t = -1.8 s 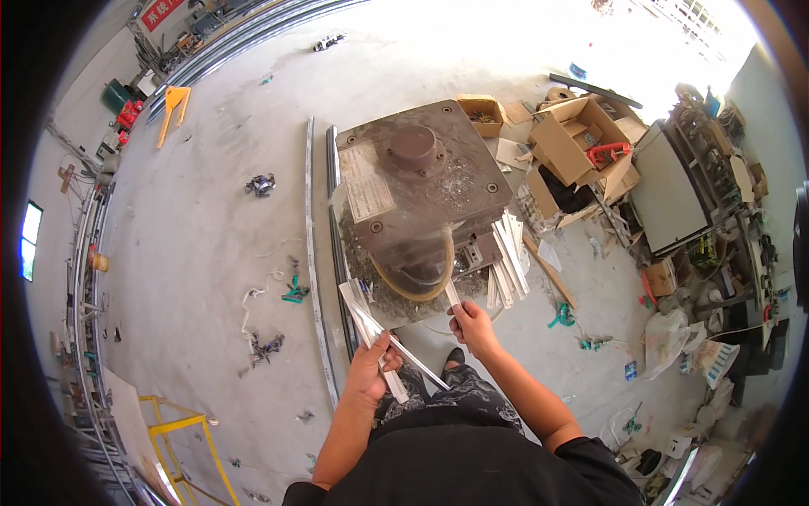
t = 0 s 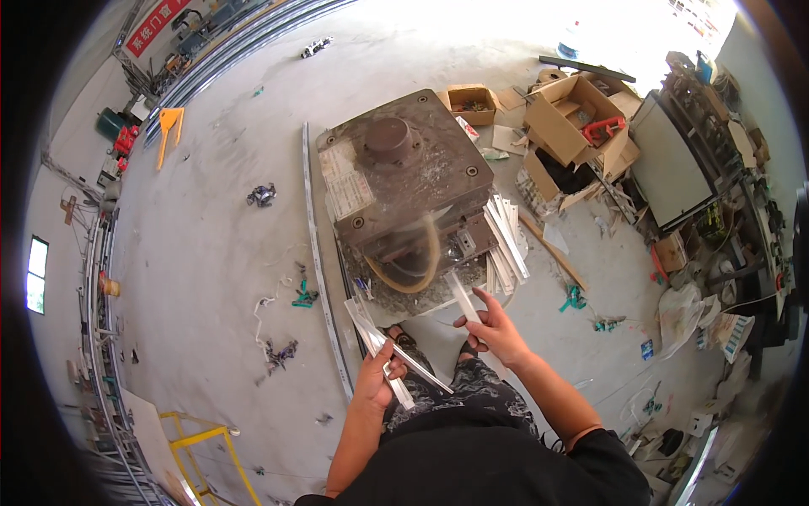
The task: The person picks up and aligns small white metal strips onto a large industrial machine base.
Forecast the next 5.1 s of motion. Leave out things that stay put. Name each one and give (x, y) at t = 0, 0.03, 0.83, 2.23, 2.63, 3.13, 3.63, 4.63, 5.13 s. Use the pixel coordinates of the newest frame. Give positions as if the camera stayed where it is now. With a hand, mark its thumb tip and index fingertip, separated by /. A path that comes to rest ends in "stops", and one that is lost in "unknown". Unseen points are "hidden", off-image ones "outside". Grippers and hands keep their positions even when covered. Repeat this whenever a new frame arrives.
bundle of white metal strips: (386, 352) (385, 351) (386, 345) (354, 317) (345, 298) (359, 323) (371, 318) (403, 305) (391, 307)
white metal strip: (465, 305) (471, 298) (458, 287) (448, 283) (449, 284) (447, 289) (443, 290) (506, 237) hidden
left hand: (388, 342)/(391, 348) (388, 342)/(391, 349) (388, 336)/(388, 340) (351, 309)/(355, 310) (343, 287)/(347, 292) (355, 312)/(360, 314) (379, 320)/(374, 318) (423, 314)/(415, 315) (410, 315)/(420, 328)
right hand: (469, 322)/(470, 299) (469, 321)/(471, 298) (455, 289)/(451, 297) (443, 281)/(441, 294) (443, 283)/(441, 295) (447, 293)/(447, 302) (448, 305)/(452, 315) (514, 253)/(519, 252) (494, 345)/(473, 348)

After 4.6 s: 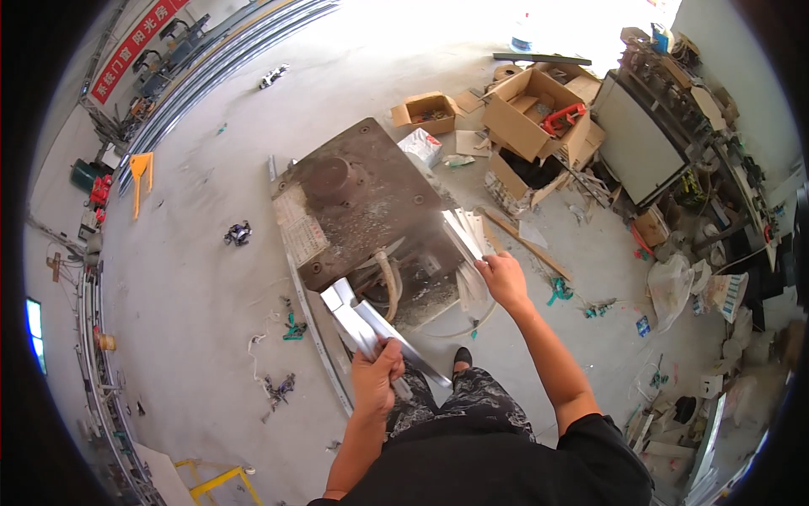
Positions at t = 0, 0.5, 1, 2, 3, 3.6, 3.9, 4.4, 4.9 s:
bundle of white metal strips: (375, 338) (364, 342) (346, 355) (332, 351) (315, 326) (349, 371) (373, 376) (399, 362) (408, 376)
white metal strip: hidden (453, 335) (432, 310) (428, 320) (427, 319) (427, 324) (426, 320) (428, 336) hidden
left hand: (395, 344)/(389, 345) (383, 346)/(395, 357) (356, 354)/(366, 361) (340, 346)/(348, 353) (312, 319)/(326, 321) (357, 365)/(364, 365) (378, 372)/(383, 377) (420, 370)/(415, 369) (402, 381)/(406, 371)
right hand: (480, 265)/(487, 263) (472, 361)/(453, 367) (451, 321)/(451, 324) (440, 333)/(440, 337) (432, 329)/(433, 335) (420, 311)/(425, 310) (412, 304)/(418, 302) (422, 322)/(430, 325) (469, 350)/(460, 334)

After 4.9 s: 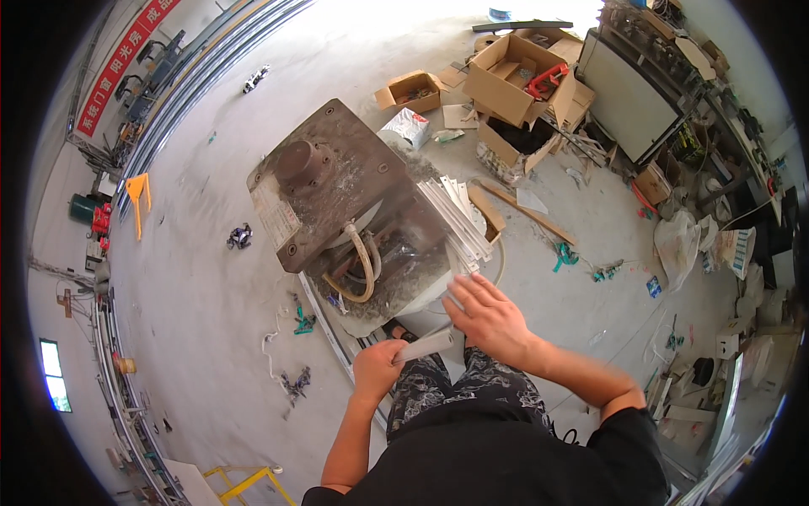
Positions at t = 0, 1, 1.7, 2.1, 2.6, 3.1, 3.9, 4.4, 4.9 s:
bundle of white metal strips: (408, 352) (396, 347) (395, 339) (393, 336) (415, 331) (417, 324) (432, 336) (417, 335) (424, 312)
white metal strip: hidden (429, 284) (428, 286) (426, 297) (420, 291) (419, 293) (413, 287) (470, 265) hidden
left hand: (402, 358)/(405, 347) (399, 357)/(392, 344) (403, 351)/(395, 348) (403, 349)/(394, 345) (410, 343)/(407, 335) (407, 339)/(415, 333) (436, 359)/(430, 348) (422, 356)/(421, 347) (433, 328)/(433, 322)
right hand: (465, 320)/(453, 303) (445, 297)/(448, 311) (446, 303)/(449, 316) (437, 309)/(437, 324) (428, 305)/(429, 318) (427, 304)/(424, 314) (419, 296)/(425, 303) (477, 285)/(480, 285) (471, 300)/(470, 302)

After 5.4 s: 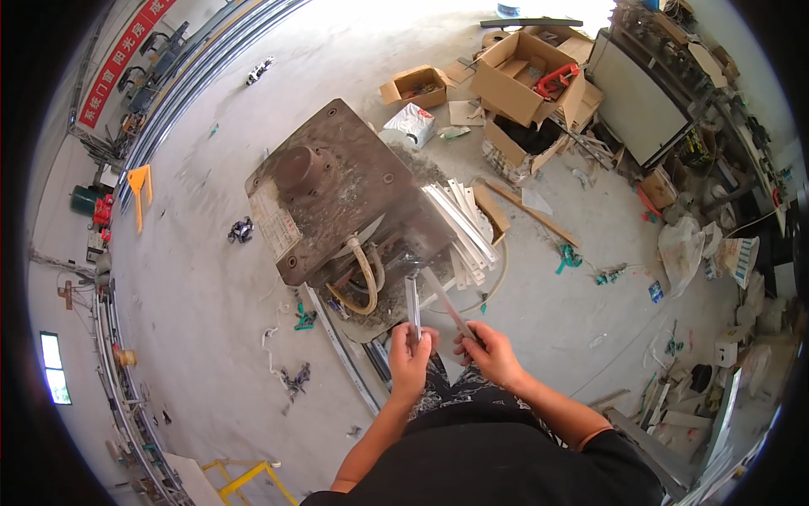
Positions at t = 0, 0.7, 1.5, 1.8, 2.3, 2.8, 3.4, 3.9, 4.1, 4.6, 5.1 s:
bundle of white metal strips: (413, 321) (401, 342) (423, 349) (417, 340) (423, 335) (431, 341) (441, 348) (396, 368) (389, 365) (395, 361) (402, 356)
white metal strip: (453, 310) (430, 283) (421, 295) (424, 294) (416, 289) (410, 287) (444, 293) (460, 225) (460, 225) hidden hidden
white metal strip: hidden hidden hidden hidden hidden hidden hidden (431, 362) (442, 352) (431, 276) (427, 291)
left hand: (426, 338)/(422, 331) (412, 355)/(407, 353) (429, 360)/(419, 359) (417, 353)/(412, 350) (429, 350)/(419, 351) (441, 354)/(436, 361) (454, 361)/(450, 355) (408, 366)/(408, 363) (396, 369)/(399, 360) (396, 369)/(391, 362) (401, 368)/(398, 361)
right hand: (462, 345)/(459, 328) (447, 298)/(445, 284) (420, 302)/(421, 312) (423, 303)/(424, 313) (418, 300)/(421, 310) (413, 299)/(416, 309) (449, 326)/(437, 325) (476, 358)/(475, 349) (475, 347)/(474, 343) (455, 279)/(469, 285) (447, 306)/(453, 317)

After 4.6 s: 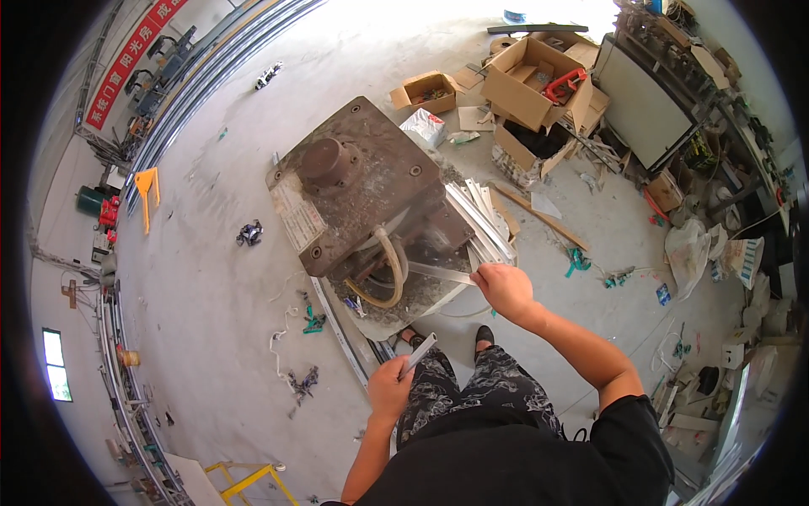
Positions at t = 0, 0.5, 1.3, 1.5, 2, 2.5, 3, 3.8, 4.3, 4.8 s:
bundle of white metal strips: (412, 359) (419, 355) (416, 349) (421, 345) (441, 319) (448, 339) (443, 344) (439, 328) (421, 321) (400, 338)
white metal strip: (449, 275) (444, 289) (437, 294) (437, 293) (434, 292) (429, 288) (426, 285) hidden hidden hidden
white metal strip: hidden hidden hidden hidden hidden hidden hidden hidden (469, 308) (445, 282)
left hand: (413, 367)/(408, 361) (418, 367)/(414, 360) (418, 361)/(411, 357) (421, 360)/(418, 352) (435, 323)/(456, 321) (453, 345)/(461, 346) (431, 334)/(455, 342) (432, 324)/(447, 319) (427, 329)/(437, 327) (406, 345)/(416, 348)
right hand: (473, 277)/(486, 284) (464, 305)/(470, 315) (446, 309)/(445, 320) (447, 309)/(446, 319) (444, 308)/(440, 316) (440, 309)/(436, 310) (448, 322)/(455, 330) (480, 325)/(485, 316) (483, 330)/(481, 337) (462, 293)/(464, 306)

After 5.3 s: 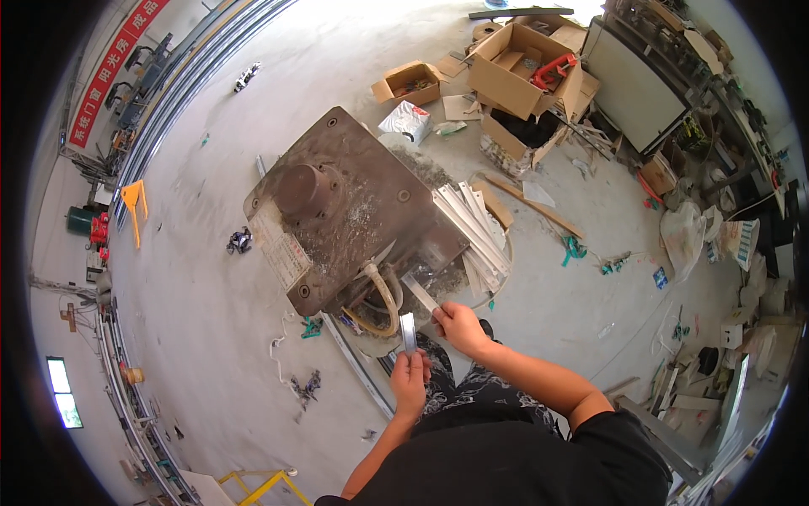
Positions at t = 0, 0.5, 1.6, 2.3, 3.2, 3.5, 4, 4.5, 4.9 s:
bundle of white metal strips: (410, 344) (406, 334) (424, 331) (468, 366) (423, 370) (424, 365) (423, 360) (421, 352) (420, 340)
left hand: (416, 355)/(424, 357) (408, 346)/(412, 346) (435, 334)/(433, 337) (459, 375)/(462, 368) (415, 375)/(418, 367) (419, 372)/(419, 362) (426, 367)/(420, 359) (423, 362)/(415, 353) (424, 353)/(415, 348)
right hand: (435, 310)/(438, 322) (438, 312)/(441, 324) (449, 324)/(447, 324) (505, 326)/(506, 312) (455, 294)/(459, 303) (450, 303)/(455, 313) (442, 309)/(448, 316) (435, 302)/(440, 312) (433, 302)/(440, 308)

